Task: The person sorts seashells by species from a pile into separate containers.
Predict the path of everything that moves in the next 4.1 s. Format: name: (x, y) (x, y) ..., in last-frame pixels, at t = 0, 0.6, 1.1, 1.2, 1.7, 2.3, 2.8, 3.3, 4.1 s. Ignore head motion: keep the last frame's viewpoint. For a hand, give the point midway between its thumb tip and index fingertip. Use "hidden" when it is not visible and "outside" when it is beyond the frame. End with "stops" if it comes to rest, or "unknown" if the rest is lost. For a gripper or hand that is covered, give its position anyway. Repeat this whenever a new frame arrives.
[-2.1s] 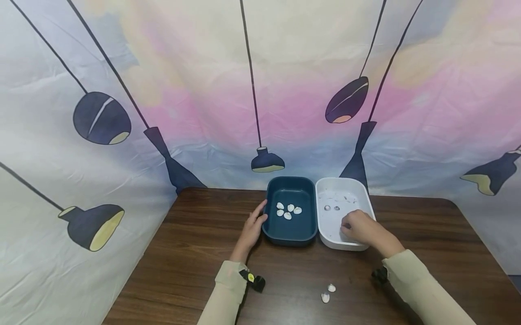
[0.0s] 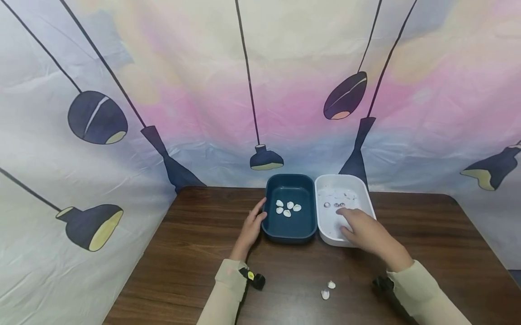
small white seashell: (331, 284) (331, 284) (331, 284) (331, 284) hidden hidden hidden hidden (342, 225)
right hand: (333, 222) (325, 259) (323, 286) (322, 288) (322, 292) (325, 288) (328, 276) (331, 246) (337, 229)

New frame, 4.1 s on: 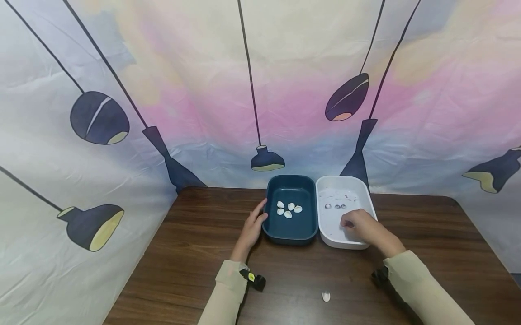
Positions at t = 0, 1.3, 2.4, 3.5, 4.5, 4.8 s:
small white seashell: (344, 227) hidden (343, 212) stops
right hand: (339, 231) (336, 214) (330, 234) (317, 303) (315, 308) (315, 309)

